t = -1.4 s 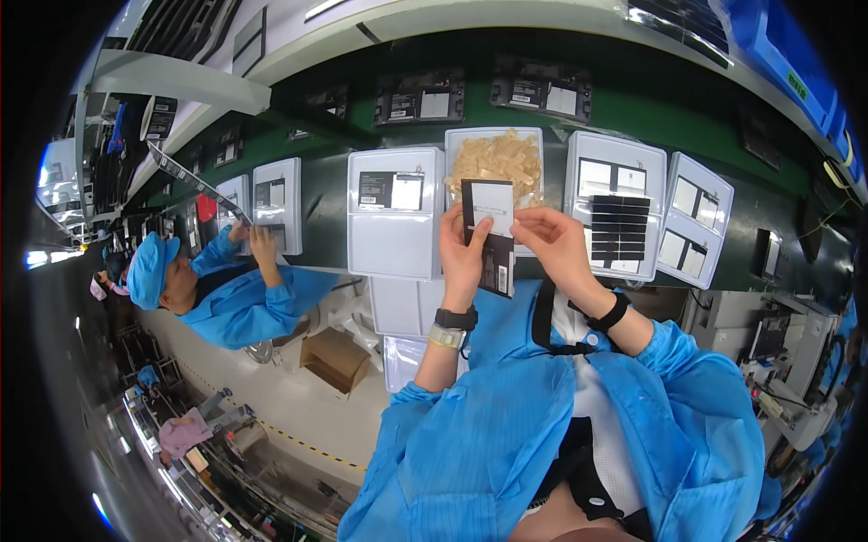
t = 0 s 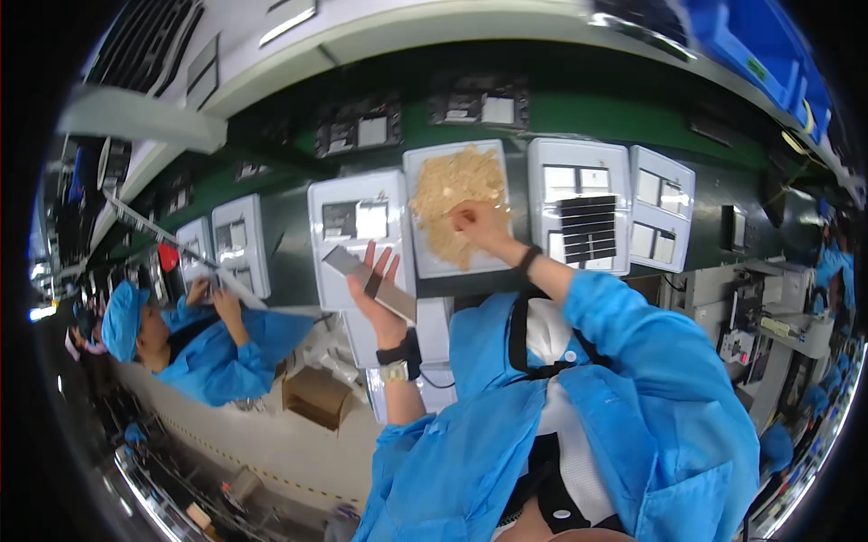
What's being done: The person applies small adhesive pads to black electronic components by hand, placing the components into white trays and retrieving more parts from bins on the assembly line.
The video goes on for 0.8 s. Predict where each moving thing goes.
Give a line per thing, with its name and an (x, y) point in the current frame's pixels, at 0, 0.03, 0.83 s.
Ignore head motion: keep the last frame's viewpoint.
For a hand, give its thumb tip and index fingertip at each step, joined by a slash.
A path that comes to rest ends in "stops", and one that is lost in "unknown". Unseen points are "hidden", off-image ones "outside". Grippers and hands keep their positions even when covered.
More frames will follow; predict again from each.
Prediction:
flat black battery with white label: (372, 285) (382, 273) (570, 201)
left hand: (353, 267)/(363, 243) (359, 261)/(369, 238) (584, 185)/(547, 162)
right hand: (459, 217)/(458, 215) (461, 208)/(461, 206) (717, 149)/(716, 149)

